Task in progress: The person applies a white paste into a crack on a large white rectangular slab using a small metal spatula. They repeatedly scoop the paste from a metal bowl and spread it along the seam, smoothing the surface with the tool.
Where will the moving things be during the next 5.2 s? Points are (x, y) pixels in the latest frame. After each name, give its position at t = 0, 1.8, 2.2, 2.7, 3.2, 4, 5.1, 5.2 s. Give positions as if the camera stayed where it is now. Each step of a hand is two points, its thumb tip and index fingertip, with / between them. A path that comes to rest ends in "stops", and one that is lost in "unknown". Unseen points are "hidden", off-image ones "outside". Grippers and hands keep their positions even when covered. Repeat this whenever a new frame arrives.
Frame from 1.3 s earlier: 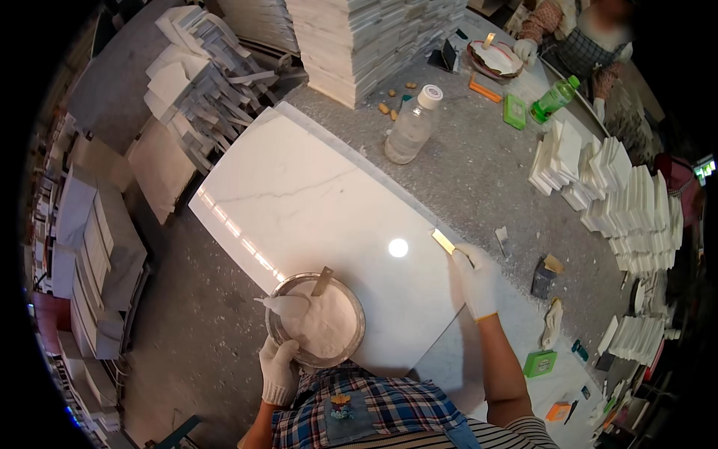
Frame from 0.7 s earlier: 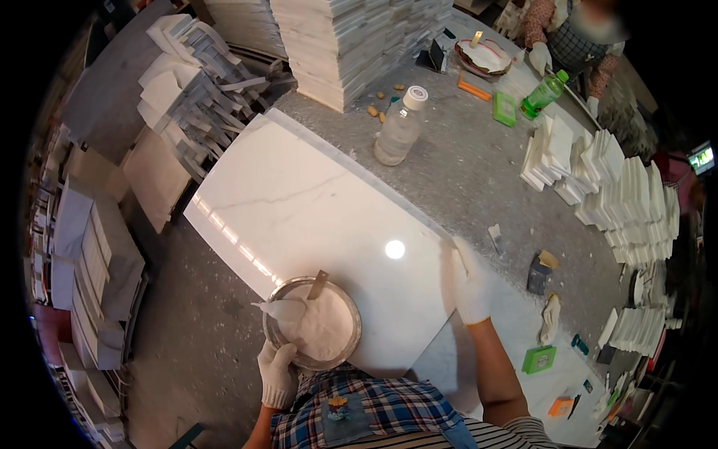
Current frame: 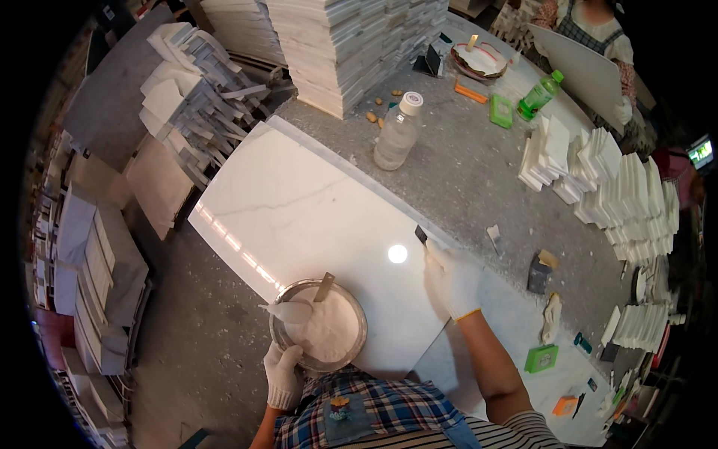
metal bowl of white paste with squeeze bottle and stirrer: (319, 326) (321, 323) (321, 321) (322, 321) (321, 321) (317, 324) (304, 340) (306, 339)
small flat metal spatula blade: (422, 236) (366, 317) (409, 252) (406, 238) (392, 233) (419, 243) (337, 359) (341, 358)
left hand: (298, 351)/(299, 335) (302, 347)/(304, 331) (302, 348)/(303, 332) (301, 346)/(302, 332) (300, 346)/(305, 333) (297, 348)/(300, 337) (289, 367)/(288, 352) (290, 365)/(294, 356)
right hand: (433, 258)/(431, 246) (383, 323)/(378, 317) (423, 264)/(420, 258) (418, 249)/(420, 242) (407, 250)/(408, 243) (432, 261)/(428, 250) (359, 364)/(353, 355) (361, 363)/(354, 352)

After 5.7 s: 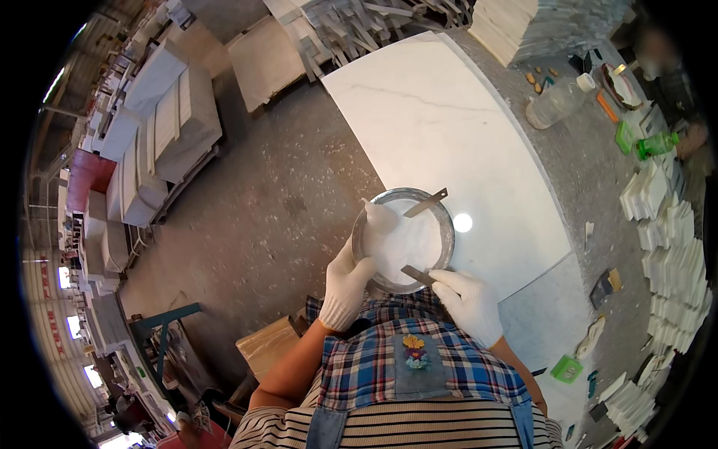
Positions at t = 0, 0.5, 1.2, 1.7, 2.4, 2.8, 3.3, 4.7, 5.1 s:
metal bowl of white paste with squeeze bottle and stirrer: (404, 240) (401, 243) (378, 264) (370, 264) (368, 263) (367, 270) stops
small flat metal spatula blade: (417, 275) (413, 282) (400, 294) (402, 293) (407, 293) (416, 298) (470, 260) (471, 238) (469, 236)
left hand: (370, 263)/(368, 233) (368, 266)/(363, 234) (351, 280)/(354, 269) (346, 283)/(350, 271) (343, 281)/(348, 271) (343, 289)/(348, 280) stops
right hand: (437, 286)/(433, 273) (432, 289)/(428, 278) (423, 300)/(414, 288) (422, 299)/(419, 289) (427, 299)/(424, 292) (436, 305)/(431, 299) (482, 275)/(478, 268) (474, 263)/(474, 253) (478, 262)/(480, 248)

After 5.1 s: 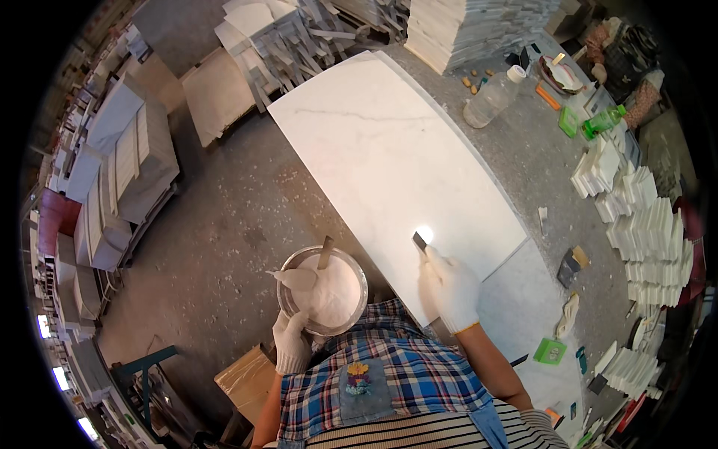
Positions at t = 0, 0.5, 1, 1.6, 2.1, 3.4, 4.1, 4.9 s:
metal bowl of white paste with squeeze bottle and stirrer: (322, 292) (318, 293) (318, 297) (319, 298) (318, 298) (318, 298) (322, 305) (318, 306)
small flat metal spatula blade: (421, 241) (418, 291) (417, 285) (427, 296) (421, 312) (406, 315) (407, 321) (415, 321)
left hand: (303, 314)/(306, 304) (299, 317)/(301, 307) (299, 320)/(302, 311) (300, 320)/(303, 311) (299, 321)/(302, 310) (300, 321)/(302, 311) (304, 330)/(304, 314) (302, 331)/(304, 320)
right hand: (433, 264)/(433, 251) (431, 298)/(432, 287) (426, 301)/(429, 294) (441, 305)/(443, 291) (436, 320)/(439, 315) (411, 325)/(413, 321) (413, 333)/(414, 329) (424, 324)/(428, 319)

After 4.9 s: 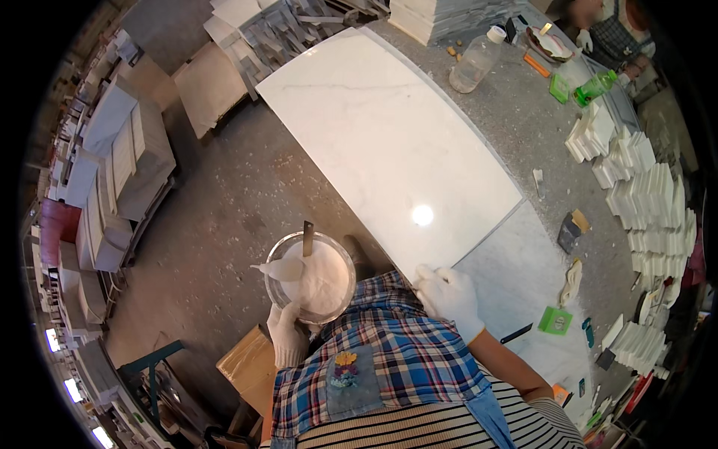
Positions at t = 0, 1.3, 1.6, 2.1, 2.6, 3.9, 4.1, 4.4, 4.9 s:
metal bowl of white paste with squeeze bottle and stirrer: (311, 277) (310, 276) (313, 277) (317, 280) (315, 281) (340, 270) (342, 270) (343, 269) (332, 268)
small flat metal spatula blade: (409, 287) (412, 291) (417, 281) (412, 287) (418, 294) (376, 293) (372, 297) (369, 297) (368, 291)
left hand: (295, 304)/(297, 293) (293, 303)/(296, 291) (295, 303)/(297, 291) (298, 306)/(300, 293) (296, 305)/(298, 293) (317, 297)/(317, 280) (316, 299)/(312, 273) (317, 297)/(311, 268) (309, 293)/(312, 277)
right hand: (420, 291)/(424, 284) (422, 298)/(422, 292) (428, 291)/(426, 284) (420, 296)/(422, 291) (428, 300)/(427, 294) (397, 303)/(392, 291) (395, 301)/(389, 291) (390, 298)/(386, 292) (389, 292)/(385, 285)

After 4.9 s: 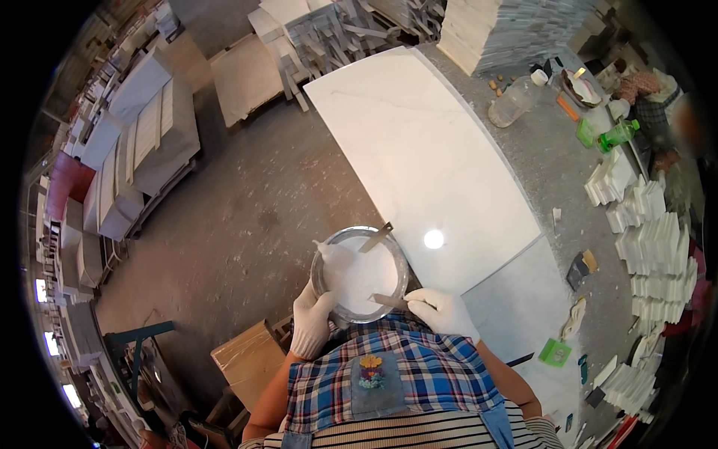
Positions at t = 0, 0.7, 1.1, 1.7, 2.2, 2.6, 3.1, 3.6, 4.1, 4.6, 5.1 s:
metal bowl of white paste with squeeze bottle and stirrer: (359, 274) (345, 251) (345, 236) (343, 230) (342, 221) (373, 186) (442, 164) (547, 175) (552, 169) stops
small flat metal spatula blade: (389, 301) (380, 283) (383, 270) (383, 255) (387, 238) (406, 223) (463, 216) (543, 215) (547, 213) (535, 211) (530, 207)
left hand: (334, 295)/(337, 280) (321, 270)/(326, 263) (320, 254)/(324, 248) (314, 247)/(317, 238) (312, 235)/(314, 222) (340, 199)/(344, 190) (405, 173)/(408, 173) (524, 163)/(521, 162) (529, 149)/(523, 149) (440, 217)/(454, 191) (464, 195)/(461, 156)
right hand: (411, 304)/(406, 298) (399, 287)/(396, 284) (404, 274)/(400, 273) (404, 260)/(400, 258) (408, 246)/(403, 241) (426, 233)/(422, 230) (479, 226)/(470, 227) (546, 230)/(541, 228) (550, 228)/(546, 226) (539, 227)/(533, 226) (535, 221)/(530, 221)

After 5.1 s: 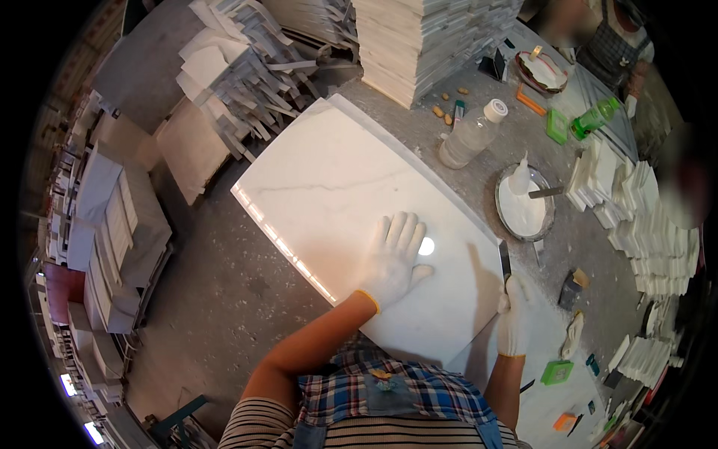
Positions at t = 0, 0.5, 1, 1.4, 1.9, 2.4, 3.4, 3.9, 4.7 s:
small flat metal spatula blade: (505, 260) (499, 254) (493, 254) (477, 259) (464, 268) (443, 281) (464, 313) (471, 327) (472, 326)
left hand: (428, 266)/(417, 222) (419, 209)/(397, 172) (334, 228)/(303, 202) (324, 262)/(298, 227) (382, 358)/(379, 316) (341, 319)/(326, 279) (406, 386)/(426, 368) (411, 371)/(420, 337) (405, 346)/(384, 309)
right hand: (512, 279)/(506, 274) (508, 273)/(502, 271) (503, 273)/(498, 268) (489, 279)/(484, 272) (476, 288)/(471, 280) (460, 299)/(452, 295) (477, 330)/(470, 323) (484, 342)/(475, 336) (484, 343)/(475, 335)

